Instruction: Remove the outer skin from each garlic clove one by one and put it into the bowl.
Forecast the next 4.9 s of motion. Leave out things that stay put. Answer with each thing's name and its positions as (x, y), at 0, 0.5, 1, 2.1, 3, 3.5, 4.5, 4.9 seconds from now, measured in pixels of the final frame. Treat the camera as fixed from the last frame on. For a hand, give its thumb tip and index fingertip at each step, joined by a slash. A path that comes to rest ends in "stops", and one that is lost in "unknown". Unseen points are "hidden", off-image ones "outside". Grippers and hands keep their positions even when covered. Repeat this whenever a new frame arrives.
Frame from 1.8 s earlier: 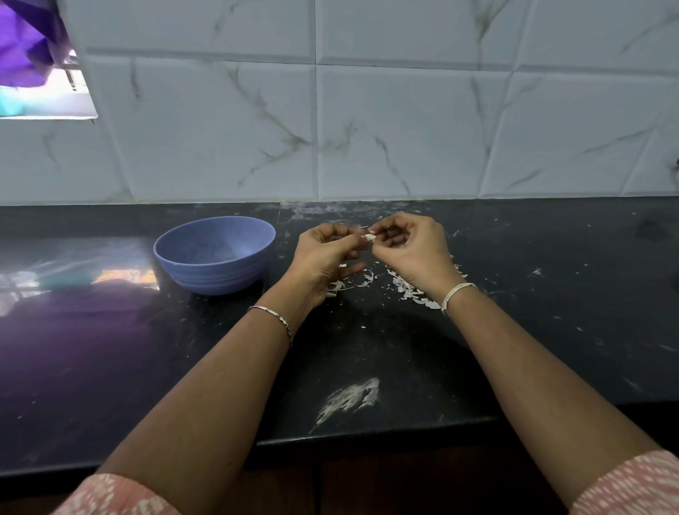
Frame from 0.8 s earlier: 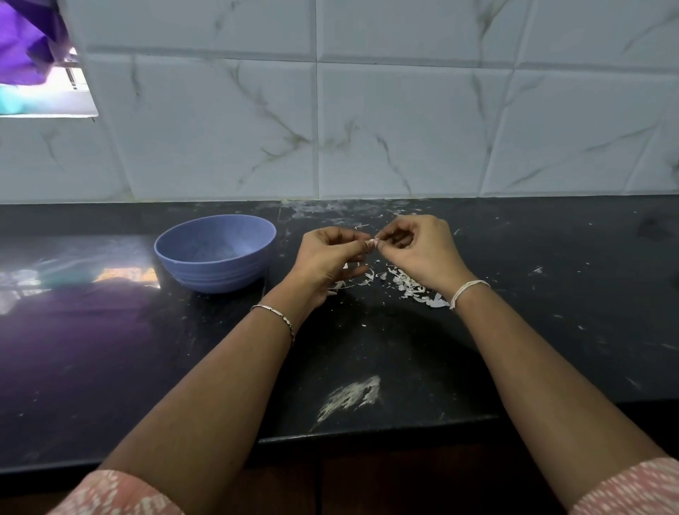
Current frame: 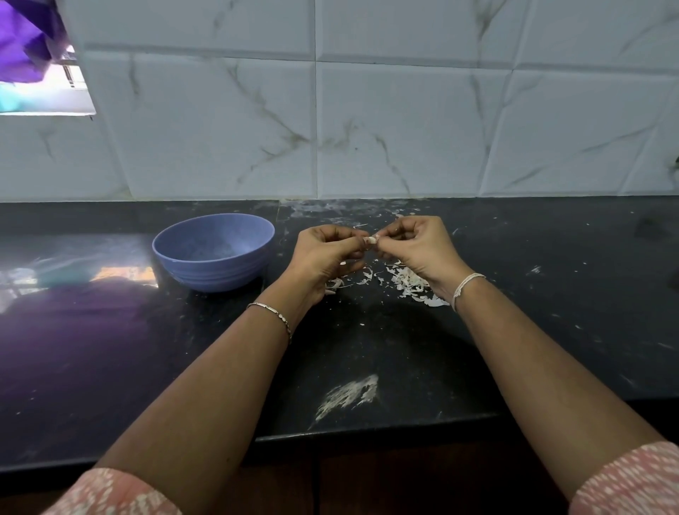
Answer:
left hand: (369, 244)/(367, 241) (369, 245)/(366, 243) (370, 244)/(367, 243) (367, 244)/(366, 236) (362, 250)/(366, 241) (365, 246)/(374, 238) (358, 244)/(357, 251) (357, 244)/(357, 250)
right hand: (373, 245)/(376, 243) (368, 244)/(375, 244) (369, 245)/(376, 244) (368, 250)/(370, 248) (368, 250)/(369, 251) (372, 247)/(372, 249) (360, 252)/(362, 250) (360, 249)/(361, 247)

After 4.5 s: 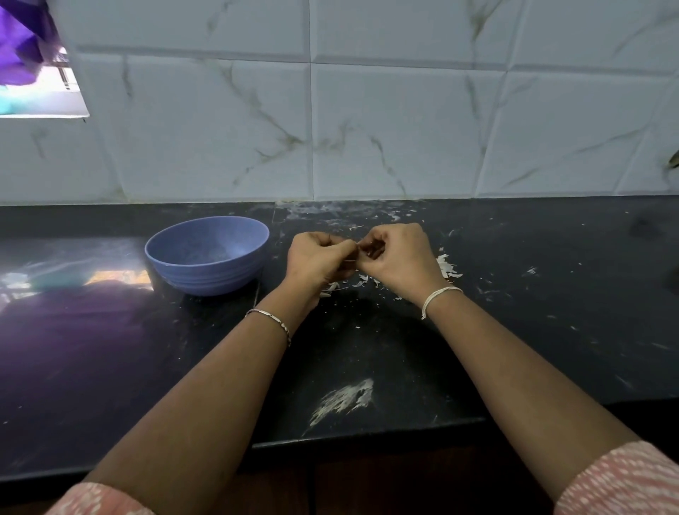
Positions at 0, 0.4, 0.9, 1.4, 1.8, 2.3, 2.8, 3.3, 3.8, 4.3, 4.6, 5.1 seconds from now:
small white garlic clove: (356, 247) (354, 245) (353, 247) (348, 226) hidden hidden hidden hidden hidden hidden hidden hidden
small white garlic clove: hidden hidden hidden hidden hidden hidden (342, 263) (346, 285) (348, 240) stops
left hand: (353, 247)/(353, 253) (352, 246)/(353, 252) (351, 249)/(352, 249) (345, 227)/(342, 224) (212, 221)/(223, 224) (280, 214)/(274, 208) (304, 221)/(315, 210) (319, 253)/(325, 242) (351, 251)/(344, 236) (335, 238)/(337, 237) (343, 246)/(346, 239) (345, 247)/(347, 243)
right hand: (356, 254)/(357, 252) (355, 252)/(356, 249) (356, 251)/(353, 247) (385, 249)/(384, 246) (350, 253)/(360, 251) (308, 262)/(304, 264) (344, 263)/(343, 257) (350, 286)/(353, 284) (347, 232)/(346, 245) (354, 243)/(358, 237) (349, 234)/(351, 236) (353, 236)/(346, 240)

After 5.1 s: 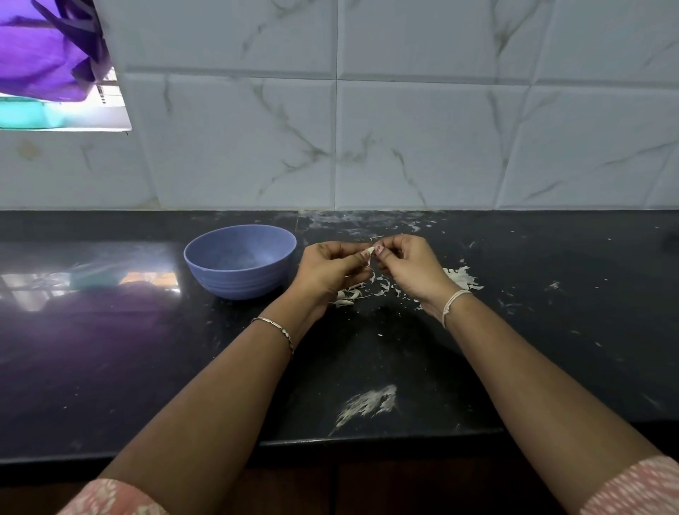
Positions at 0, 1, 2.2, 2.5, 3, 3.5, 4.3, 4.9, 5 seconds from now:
small white garlic clove: (369, 252) (363, 260) (359, 271) (359, 272) (372, 262) (370, 253) stops
left hand: (369, 257)/(370, 254) (361, 265)/(365, 260) (357, 268)/(359, 266) (357, 265)/(357, 264) (369, 265)/(369, 257) (365, 257)/(366, 250) (364, 252)/(368, 245) (362, 252)/(368, 253) (362, 252)/(367, 253)
right hand: (376, 247)/(369, 250) (371, 257)/(369, 252) (376, 290)/(378, 287) (371, 279)/(378, 280) (376, 261)/(376, 264) (376, 257)/(375, 260) (373, 258)/(374, 263) (379, 254)/(375, 257) (379, 252)/(373, 257)

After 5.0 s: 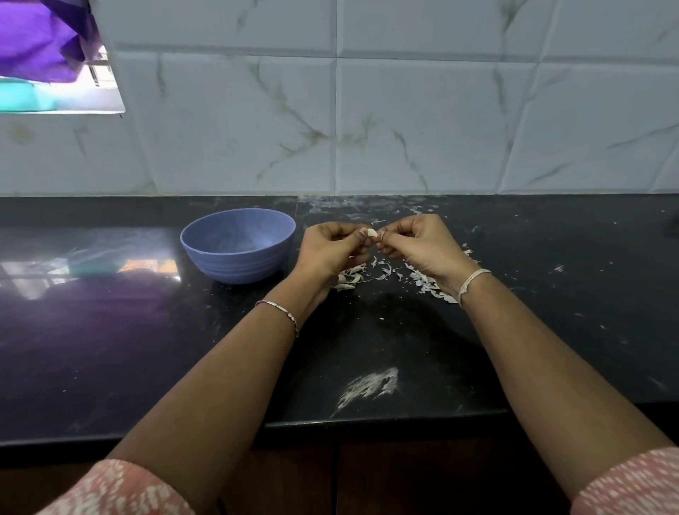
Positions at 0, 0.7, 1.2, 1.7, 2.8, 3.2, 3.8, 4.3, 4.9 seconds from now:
small white garlic clove: (372, 234) (375, 244) (373, 240) (373, 242) (381, 254) (380, 241) (376, 246) (369, 243) (373, 237)
left hand: (364, 235)/(368, 236) (366, 239)/(371, 241) (372, 240)/(375, 236) (370, 245)/(381, 237) (376, 253)/(380, 252) (384, 250)/(373, 231) (376, 247)/(381, 236) (367, 246)/(368, 233) (372, 244)/(370, 234)
right hand: (380, 235)/(375, 240) (377, 248)/(377, 248) (377, 244)/(378, 248) (382, 253)/(384, 253) (387, 246)/(391, 247) (390, 239)/(390, 241) (380, 248)/(381, 249) (405, 230)/(403, 235) (382, 244)/(375, 235)

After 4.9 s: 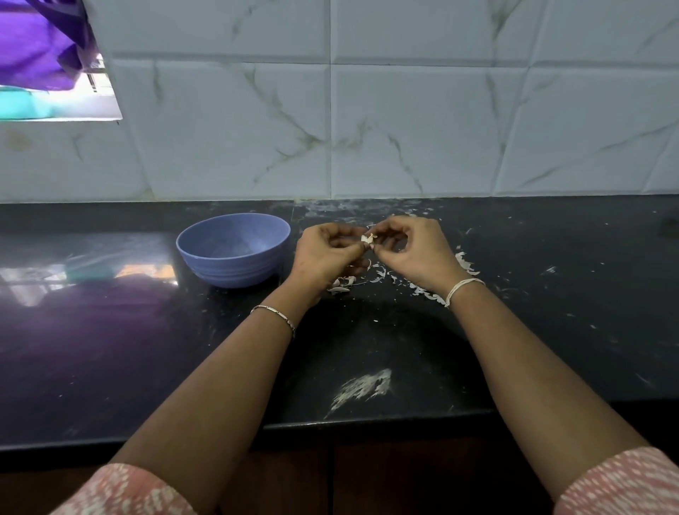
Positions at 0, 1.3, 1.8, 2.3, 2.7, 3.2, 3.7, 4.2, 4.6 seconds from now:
left hand: (366, 247)/(364, 238) (371, 249)/(379, 241) (365, 248)/(365, 241) (368, 244)/(366, 238) (368, 243)/(365, 240) (365, 250)/(360, 246) (358, 250)/(361, 241) stops
right hand: (376, 247)/(369, 238) (398, 251)/(411, 246) (378, 244)/(370, 242) (379, 239)/(373, 240) (373, 241)/(372, 245) (370, 250)/(368, 248) (362, 246)/(367, 246) (367, 238)/(372, 241) (367, 242)/(372, 240)

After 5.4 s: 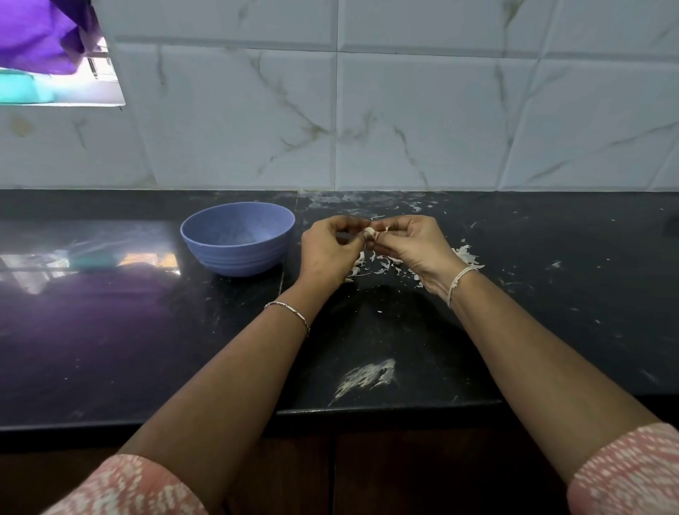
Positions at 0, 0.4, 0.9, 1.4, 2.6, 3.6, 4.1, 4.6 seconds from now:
right hand: (371, 241)/(371, 232) (370, 236)/(374, 236) (368, 240)/(375, 240) (368, 238)/(377, 240) (392, 229)/(386, 228) (375, 240)/(374, 245) stops

